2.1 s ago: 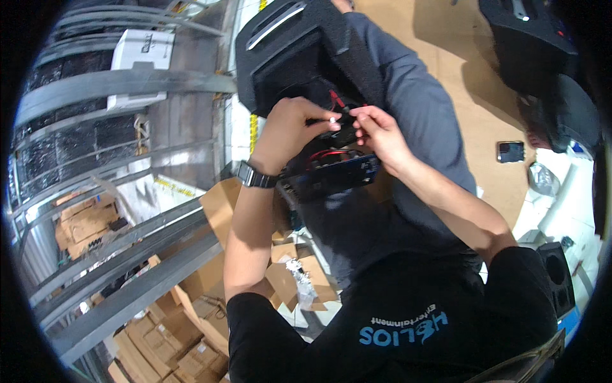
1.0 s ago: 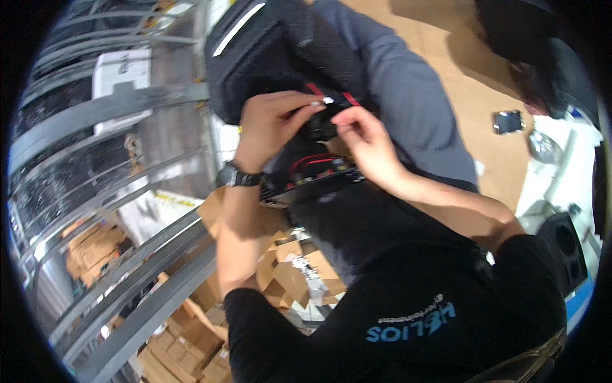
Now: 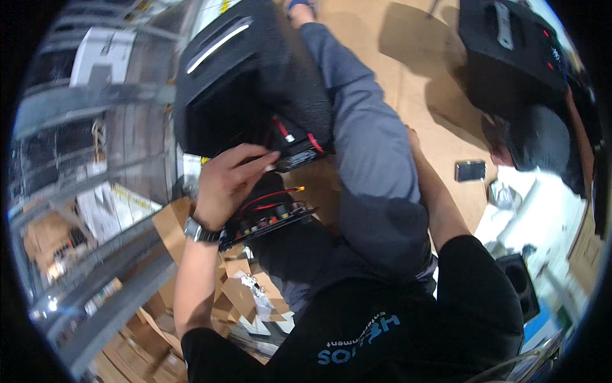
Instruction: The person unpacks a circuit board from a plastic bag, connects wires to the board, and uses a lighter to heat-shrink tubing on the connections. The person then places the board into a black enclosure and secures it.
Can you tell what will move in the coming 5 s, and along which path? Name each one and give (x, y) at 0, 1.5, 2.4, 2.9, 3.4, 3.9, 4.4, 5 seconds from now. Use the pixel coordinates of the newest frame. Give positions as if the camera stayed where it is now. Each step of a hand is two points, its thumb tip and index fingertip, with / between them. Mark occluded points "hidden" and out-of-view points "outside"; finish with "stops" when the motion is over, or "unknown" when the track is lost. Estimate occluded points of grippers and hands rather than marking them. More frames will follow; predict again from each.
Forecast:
orange glue tube: hidden (319, 174) (317, 171) (317, 172) (316, 173) (317, 173) (352, 168) hidden
left hand: (262, 172)/(273, 156) (277, 160)/(275, 154) (280, 162)/(278, 155) (282, 162)/(279, 154) (282, 163)/(280, 153) (282, 162)/(281, 152) (283, 163)/(279, 155) (273, 166)/(270, 161)
right hand: (387, 127)/(399, 128) (316, 179)/(320, 171) (314, 178)/(318, 167) (314, 180)/(317, 168) (313, 179)/(318, 168) (313, 177)/(318, 168) (350, 177)/(353, 166) (415, 126)/(415, 125)

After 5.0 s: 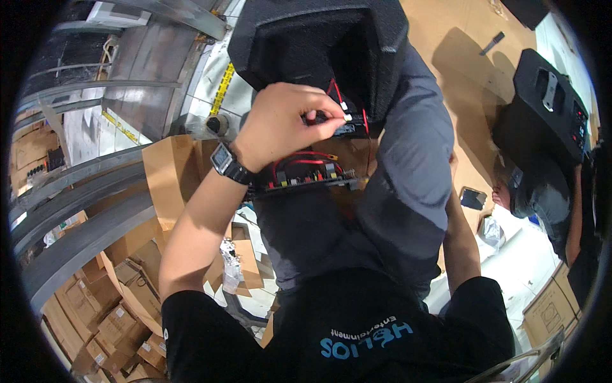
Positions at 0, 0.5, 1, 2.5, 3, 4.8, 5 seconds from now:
black amplifier panel with circuit board: (304, 180) (304, 180) (297, 194) (295, 183) (297, 176) stops
red wire with white connector: (347, 118) (333, 133) (332, 133) (294, 141) (296, 153) (300, 171) (303, 169)
left hand: (338, 124)/(337, 116) (323, 137)/(324, 128) (323, 135)/(323, 128) (289, 143)/(296, 138) (306, 149)/(301, 136) (301, 171)/(293, 162) (304, 168)/(299, 158)
right hand: (442, 141)/(440, 140) (437, 138)/(439, 138) (348, 195)/(358, 151) (351, 182)/(355, 156) (354, 173)/(353, 154) (361, 176)/(349, 163) (362, 172)/(350, 159)

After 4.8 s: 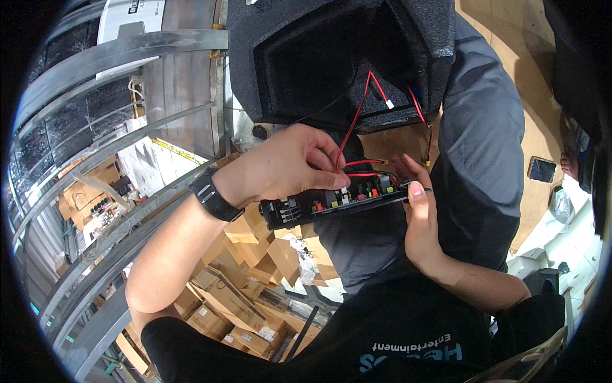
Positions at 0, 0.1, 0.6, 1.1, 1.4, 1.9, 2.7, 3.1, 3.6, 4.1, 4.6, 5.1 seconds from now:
black amplifier panel with circuit board: (342, 202) (344, 198) (345, 198) (345, 199) (345, 199) (344, 203) (339, 199) (352, 199) (346, 190) (347, 191) (344, 196) (346, 190)
red wire with white connector: (389, 104) (389, 104) (389, 104) (389, 104) (389, 104) (389, 104) (389, 104) (389, 104) (389, 104) (386, 119) (382, 132) (381, 137)
left hand: (345, 188)/(337, 176) (348, 185)/(341, 172) (346, 183)/(334, 169) (346, 182)/(324, 162) (347, 187)/(326, 165) (343, 191)/(330, 171) (337, 197)/(328, 174) (323, 182)/(316, 144) (322, 232)/(266, 159) (325, 216)/(273, 175) (323, 216)/(277, 171) (323, 218)/(273, 155)
right hand: (415, 180)/(402, 159) (416, 175)/(403, 154) (418, 175)/(404, 155) (419, 176)/(406, 153) (420, 176)/(405, 153) (362, 223)/(404, 153) (350, 205)/(390, 157) (356, 207)/(393, 157) (401, 185)/(397, 149) (388, 118)/(384, 102) (378, 125)/(372, 114) (381, 128)/(372, 117)

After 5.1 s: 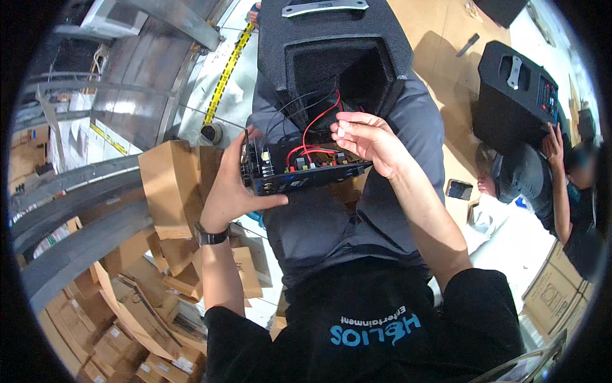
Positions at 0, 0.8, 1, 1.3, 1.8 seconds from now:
black amplifier panel with circuit board: (306, 171) (318, 165) stops
red wire with white connector: (341, 130) (341, 125) (338, 128) (330, 134) (321, 132)
left hand: (282, 195)/(251, 128) (338, 130)/(349, 118) (334, 131)/(346, 119) (328, 137)/(333, 128) (320, 137)/(323, 128)
right hand: (343, 123)/(335, 117) (350, 114)/(344, 110) (345, 113)/(342, 110) (347, 130)/(350, 123) (442, 134)/(444, 134)

